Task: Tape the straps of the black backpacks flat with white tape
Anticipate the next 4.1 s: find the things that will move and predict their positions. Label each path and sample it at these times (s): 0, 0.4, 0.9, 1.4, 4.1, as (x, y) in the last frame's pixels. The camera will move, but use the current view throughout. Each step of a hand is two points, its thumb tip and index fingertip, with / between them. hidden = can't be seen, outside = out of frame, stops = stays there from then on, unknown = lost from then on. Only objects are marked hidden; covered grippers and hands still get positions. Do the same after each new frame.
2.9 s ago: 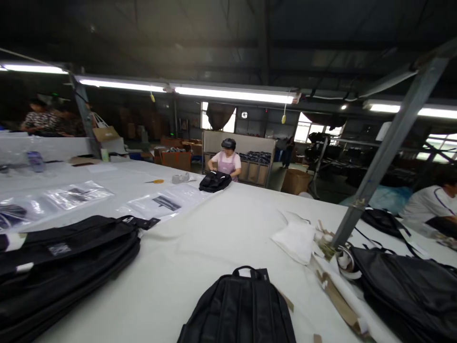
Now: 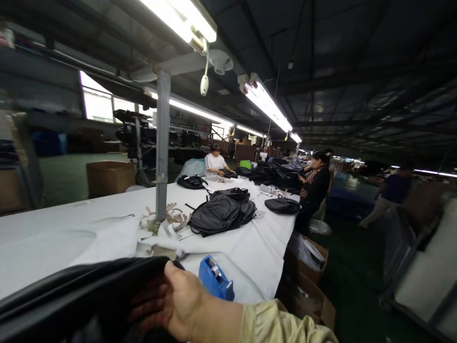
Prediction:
black backpack: (86, 305) outside outside outside outside
right hand: (170, 262)/(141, 292) outside (200, 318)/(199, 319) outside/(151, 327) outside

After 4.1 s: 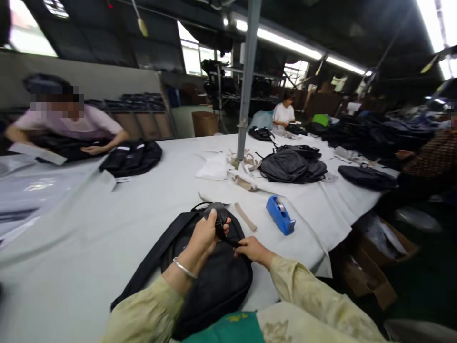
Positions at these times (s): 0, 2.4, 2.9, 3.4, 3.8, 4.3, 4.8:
black backpack: (211, 272) (218, 255) (218, 257) (217, 258) (220, 253) (220, 248) (221, 259)
white and tan paper strip: (246, 217) hidden hidden hidden (244, 211) (271, 232) (256, 246)
left hand: (219, 208)/(222, 215) (243, 249)/(243, 252) unknown

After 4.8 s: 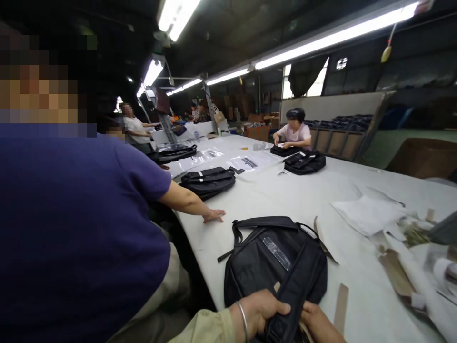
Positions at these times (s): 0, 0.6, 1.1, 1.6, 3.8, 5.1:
white and tan paper strip: (300, 322) (306, 311) (274, 281) (265, 272) (342, 334) (297, 282)
left hand: (292, 310)/(291, 310) (293, 307)/(293, 308) (290, 302)/(290, 310) (284, 291)/(286, 303) (290, 299)/(291, 304) (290, 298)/(289, 313)
right hand: (293, 314)/(289, 316) (314, 321)/(316, 326) (284, 281)/(287, 286) (280, 285)/(271, 280) outside (297, 306)/(297, 313)

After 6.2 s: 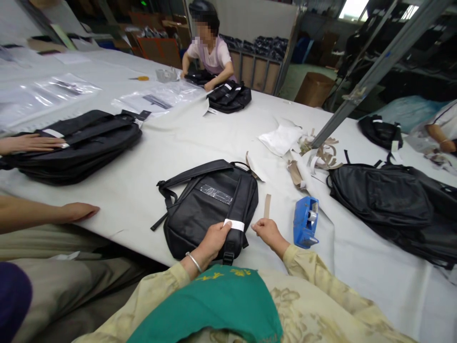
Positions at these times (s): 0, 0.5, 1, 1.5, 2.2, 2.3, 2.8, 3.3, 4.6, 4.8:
black backpack: (211, 210) (211, 213) (216, 218) (243, 216) (209, 205) (205, 203) (205, 200) (210, 203) (205, 210) (206, 207)
white and tan paper strip: (234, 225) (227, 232) (233, 198) stops
left hand: (232, 223)/(233, 230) (234, 226)/(238, 233) (178, 225)/(167, 222) (186, 218)/(181, 209) (173, 156)/(176, 160) (180, 159)/(180, 164) (188, 153)/(188, 156) (189, 156)/(192, 160) (179, 158)/(181, 166) (176, 157)/(179, 165)
right hand: (252, 225)/(256, 232) (236, 226)/(240, 231) (260, 228)/(259, 226) (236, 236)/(233, 235) (199, 231)/(198, 223) (196, 219)/(195, 214) (175, 195)/(179, 194) (180, 203)/(183, 204) (178, 187)/(180, 191) (176, 185)/(179, 192)

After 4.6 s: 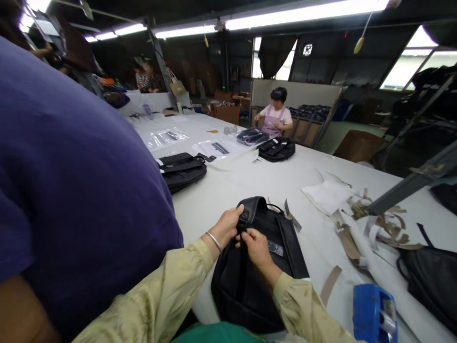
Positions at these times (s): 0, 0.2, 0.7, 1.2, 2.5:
left hand: (245, 206)/(244, 213) (242, 204)/(243, 211) (244, 203)/(243, 211) (244, 202)/(245, 207) (254, 194)/(249, 202)
right hand: (242, 235)/(241, 238) (240, 232)/(239, 239) (239, 232)/(236, 236) (234, 240)/(238, 252) (236, 221)/(233, 221)

